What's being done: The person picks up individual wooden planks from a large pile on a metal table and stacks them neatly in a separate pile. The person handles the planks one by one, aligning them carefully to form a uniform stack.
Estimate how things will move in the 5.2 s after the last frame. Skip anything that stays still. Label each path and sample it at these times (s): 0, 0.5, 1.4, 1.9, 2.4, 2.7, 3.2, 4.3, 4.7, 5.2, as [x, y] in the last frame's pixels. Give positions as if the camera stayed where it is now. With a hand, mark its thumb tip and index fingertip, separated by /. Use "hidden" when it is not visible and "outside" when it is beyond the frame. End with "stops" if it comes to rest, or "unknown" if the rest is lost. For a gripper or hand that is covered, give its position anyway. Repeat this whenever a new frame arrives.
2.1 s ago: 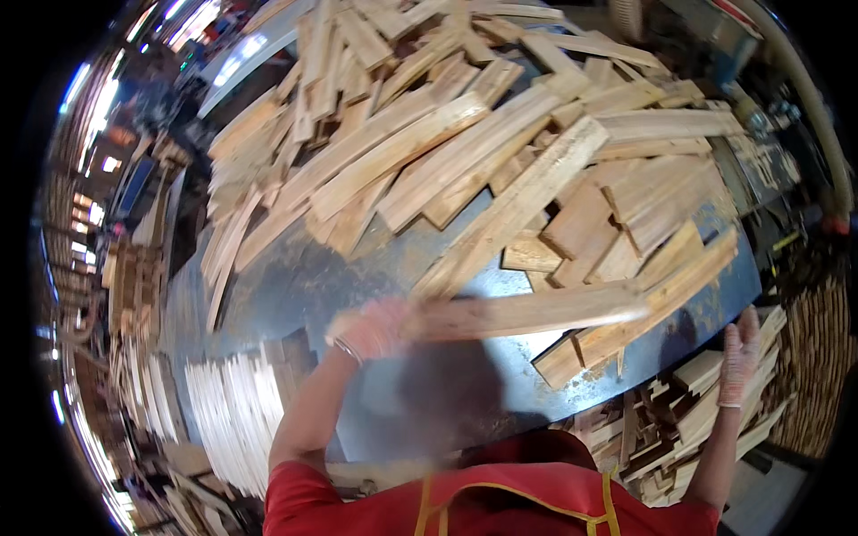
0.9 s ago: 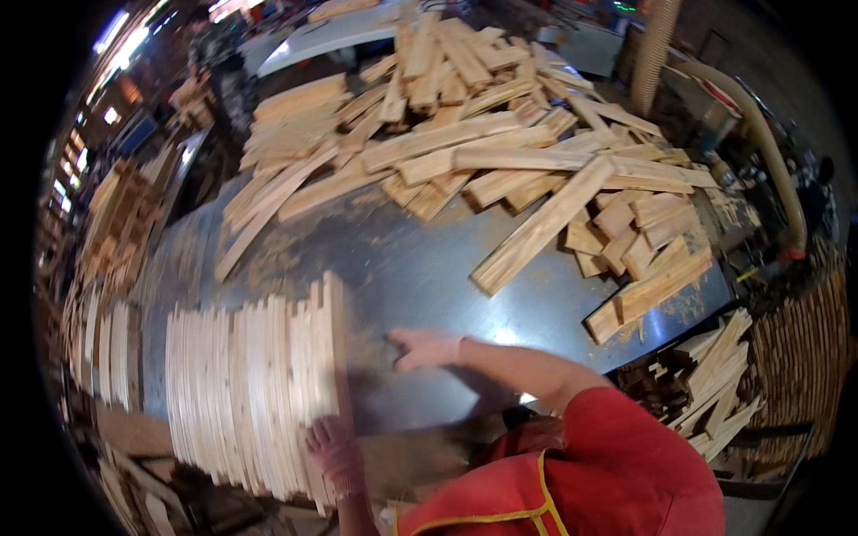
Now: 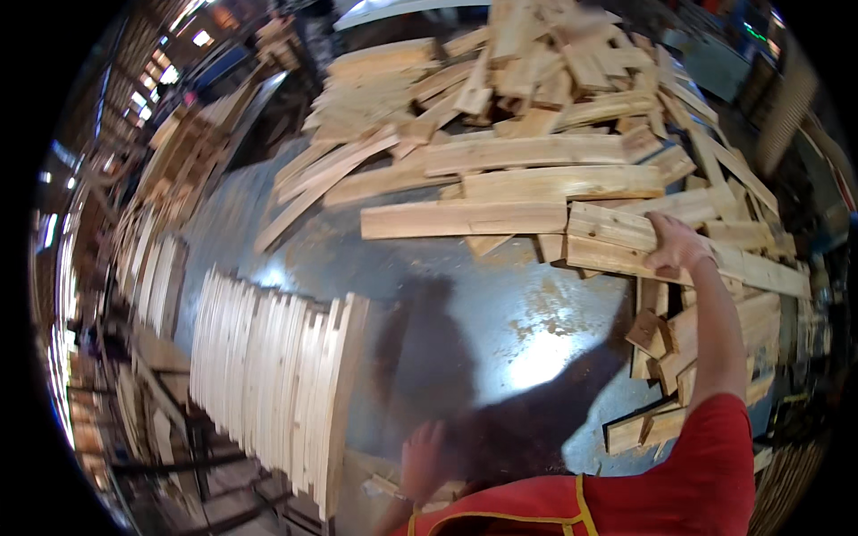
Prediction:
pair of wooden planks: [650, 241] [417, 431] hidden hidden hidden hidden hidden hidden hidden hidden
bundle of wooden planks: [311, 395] [311, 395] [333, 398] [365, 390] [287, 309] [328, 281] [358, 364] [350, 376] stops
pale wooden plank: hidden hidden hidden hidden hidden hidden hidden [330, 378] [310, 381] [375, 176]
left hand: [453, 458]/[441, 425] [466, 460]/[482, 438] [290, 454]/[302, 447] [322, 387]/[323, 386] [218, 378]/[197, 321] [250, 390]/[197, 337] [294, 398]/[293, 383] [291, 466]/[314, 459] [282, 481]/[291, 471] [292, 483]/[296, 474]
right hand: [649, 264]/[652, 212] [507, 343]/[471, 348] [369, 398]/[384, 370] [382, 374]/[400, 354] [342, 345]/[365, 326] [395, 373]/[421, 333] [395, 417]/[403, 388] [367, 428]/[381, 399] [330, 463]/[344, 432] [329, 387]/[340, 348]

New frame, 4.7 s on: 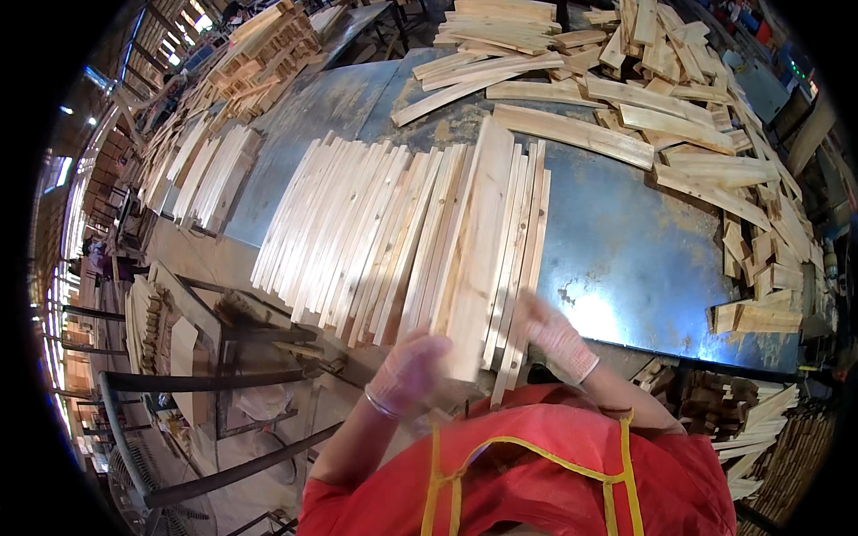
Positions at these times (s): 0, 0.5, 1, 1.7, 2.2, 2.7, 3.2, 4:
bundle of wooden planks: [489, 255] [489, 255] [493, 256] [482, 252] [429, 260] [464, 261] [472, 250] [451, 247]
pale wooden plank: [476, 241] [610, 69] hidden hidden hidden hidden hidden hidden
knotty wooden plank: hidden hidden hidden [530, 257] [512, 229] [562, 258] hidden hidden
left hand: [452, 348]/[460, 338] [408, 382]/[410, 372] [345, 330]/[366, 338] [334, 315]/[361, 312] [473, 369]/[456, 324] [379, 331]/[381, 332] [370, 273]/[377, 267] [479, 297]/[460, 294]
right hand: [517, 321]/[519, 293] [588, 196]/[586, 172] [537, 297]/[547, 281] [523, 290]/[537, 257] [490, 271]/[467, 273] [533, 284]/[548, 270] [534, 288]/[552, 274] [520, 269]/[531, 237]

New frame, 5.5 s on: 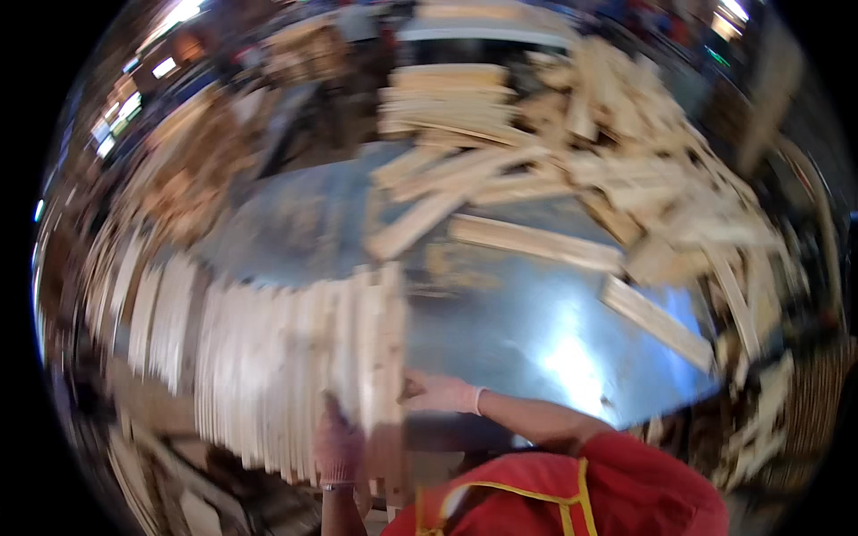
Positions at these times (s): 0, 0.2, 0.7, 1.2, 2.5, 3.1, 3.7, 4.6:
bundle of wooden planks: [359, 375] [362, 383] [365, 397] stops
pale wooden plank: [657, 322] [657, 322] [582, 323] [411, 360] hidden hidden hidden hidden
pale wooden plank: hidden hidden hidden hidden [548, 286] [407, 389] hidden hidden
pale wooden plank: hidden [681, 237] [681, 237] [681, 237] [663, 296] [603, 320] [582, 304] [473, 365]
tan wooden plank: hidden hidden hidden hidden [676, 199] [676, 199] [676, 199] [630, 196]
pale wooden plank: hidden hidden hidden hidden hidden hidden [667, 216] [628, 235]
left hand: [360, 419]/[334, 405] [353, 425]/[318, 396] [552, 401]/[539, 380] [408, 442]/[393, 424] [535, 374]/[524, 368] [429, 460]/[409, 442] [562, 384]/[563, 378] [602, 335]/[576, 306]
right hand: [408, 403]/[403, 381] [567, 344]/[567, 317] [582, 333]/[557, 319] [588, 358]/[583, 356] [655, 330]/[650, 322] [600, 322]/[574, 321] [618, 299]/[612, 285] [632, 235]/[631, 225]

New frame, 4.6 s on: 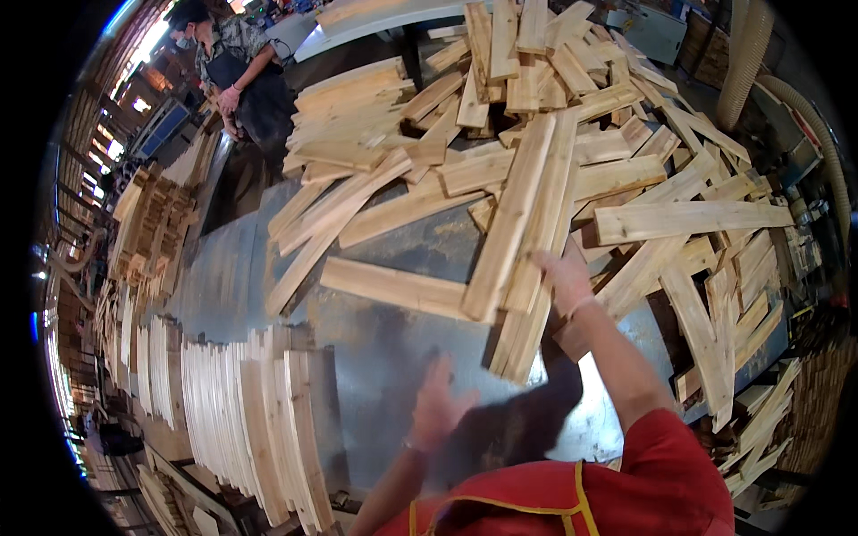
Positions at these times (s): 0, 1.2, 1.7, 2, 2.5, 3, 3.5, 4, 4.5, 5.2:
tan wooden plank: [509, 214] [412, 311] [427, 299] [385, 384] [285, 407] [744, 462] [766, 409] hidden hidden hidden
pale wooden plank: [539, 255] [389, 416] [360, 414] [306, 408] [279, 449] hidden hidden hidden hidden hidden
long pale wooden plank: hidden hidden hidden hidden hidden [582, 286] [577, 295] [595, 371] stops
knotty wooden plank: hidden hidden hidden hidden [731, 344] [731, 344] [731, 344] [712, 349] [463, 432] [317, 452]
pale wooden plank: hidden hidden hidden hidden hidden [580, 208] [580, 208] [580, 208] [580, 208] [494, 283]
left hand: [476, 395]/[449, 358] [370, 483]/[340, 465] [369, 476]/[406, 461] [354, 486]/[357, 466] [354, 492]/[330, 461] [500, 370]/[491, 315] [507, 347]/[496, 303] [473, 462]/[479, 446] [468, 496]/[445, 459] [394, 455]/[362, 429]
right hand: [536, 258]/[546, 238] [391, 413]/[394, 387] [423, 301]/[443, 259] [396, 396]/[404, 357] [343, 464]/[339, 447] [702, 477]/[726, 461] [754, 425]/[770, 419] [693, 344]/[704, 304] [468, 399]/[484, 377] [514, 276]/[544, 250]

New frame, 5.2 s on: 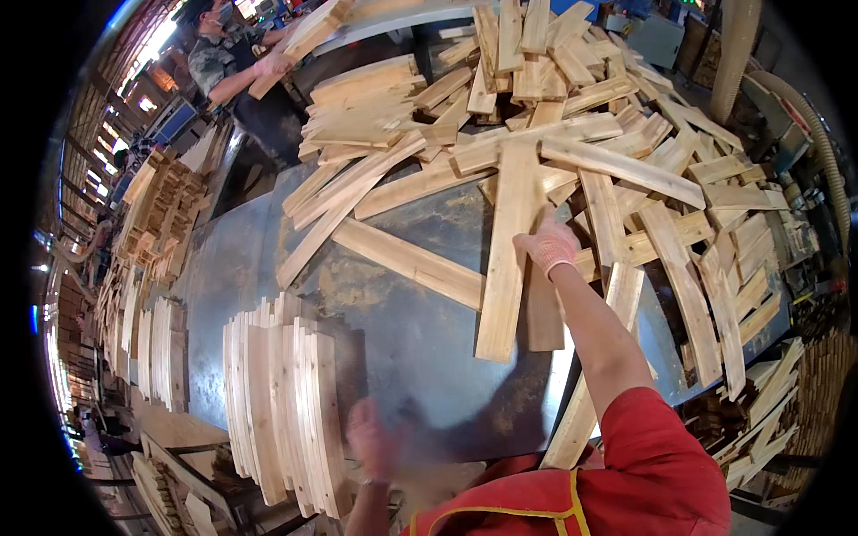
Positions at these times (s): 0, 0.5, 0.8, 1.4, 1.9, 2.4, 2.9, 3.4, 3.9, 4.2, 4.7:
long tan wooden plank: [409, 263] [409, 263] [409, 263] [379, 274] [362, 299] [356, 350] [334, 409] hidden hidden hidden hidden
long pale wooden plank: [594, 364] [594, 364] [594, 364] [594, 364] [594, 364] [594, 364] [594, 364] [614, 330] [559, 385] stops
pale wooden plank: [507, 248] [415, 306] [360, 361] [332, 404] hidden hidden hidden hidden hidden hidden hidden
knotty wooden plank: [543, 275] [480, 308] [443, 355] [351, 389] [342, 400] hidden hidden hidden hidden hidden hidden
pale wooden plank: [623, 172] [623, 172] [623, 172] [623, 172] [390, 255] [389, 246] [354, 399] [357, 404] hidden hidden hidden
pale wooden plank: hidden hidden hidden hidden [539, 363] [539, 363] [539, 363] [558, 370] [437, 350] [370, 372] [359, 414]
pair of wooden planks: hidden hidden hidden hidden hidden hidden [566, 207] [566, 207] [553, 208] [503, 247] [427, 381]
left hand: [404, 424]/[372, 394] [415, 382]/[427, 361] [376, 449]/[393, 421] [373, 453]/[342, 428] [427, 366]/[387, 346] [378, 420]/[384, 390] [373, 474]/[347, 453] [491, 429]/[476, 389] [446, 409]/[451, 395] [383, 442]/[362, 423] [436, 443]/[439, 419]
right hand: [526, 240]/[554, 218] [486, 317]/[473, 304] [437, 377]/[435, 353] [438, 332]/[440, 297] [434, 304]/[432, 264] [439, 328]/[437, 279] [384, 474]/[387, 439] [584, 366]/[622, 334] [601, 219]/[588, 179] [573, 269]/[553, 242] [450, 411]/[444, 403]

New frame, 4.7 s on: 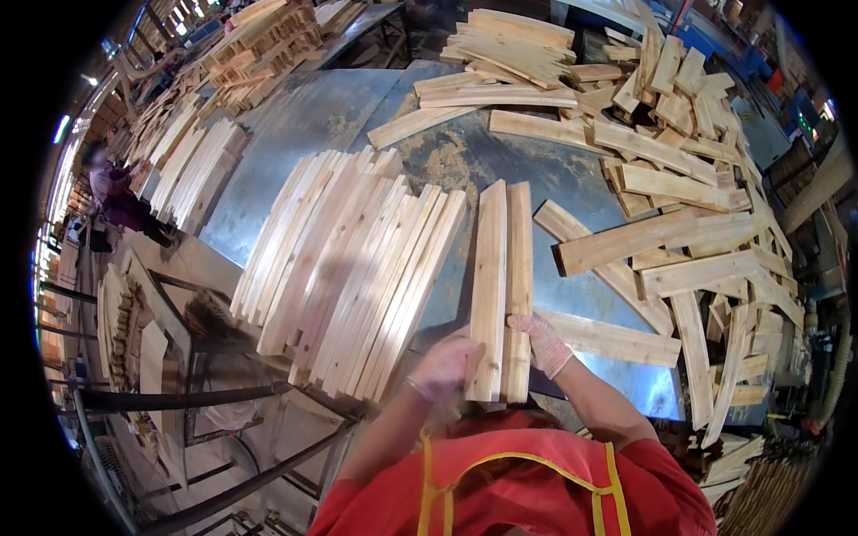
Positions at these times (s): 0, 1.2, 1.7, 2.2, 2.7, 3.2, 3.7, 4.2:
long pale wooden plank: [597, 339] [597, 339] [597, 339] [597, 339] [593, 356] [522, 296] [474, 313] [462, 315]
pair of wooden planks: [501, 288] [431, 305] [431, 305] hidden hidden hidden hidden hidden
pale wooden plank: [697, 273] [661, 250] [533, 257] [460, 288] [446, 298] hidden hidden hidden
brownish wooden plank: [630, 241] [630, 241] [621, 240] [474, 294] [459, 302] hidden hidden hidden
tan wooden plank: [606, 265] [606, 265] [606, 265] [606, 265] [606, 265] [606, 268] [495, 325] [529, 302]
left hand: [488, 349]/[491, 331] [586, 312]/[578, 283] [494, 310]/[501, 308] [432, 366]/[418, 348] [479, 368]/[462, 334] [515, 345]/[513, 338] [455, 377]/[447, 367] [484, 404]/[469, 384]
right hand: [510, 325]/[500, 319] [622, 275]/[630, 269] [618, 240]/[617, 243] [456, 345]/[465, 331] [589, 372]/[589, 330] [581, 274]/[593, 237] [502, 292]/[506, 295] [552, 290]/[538, 278]

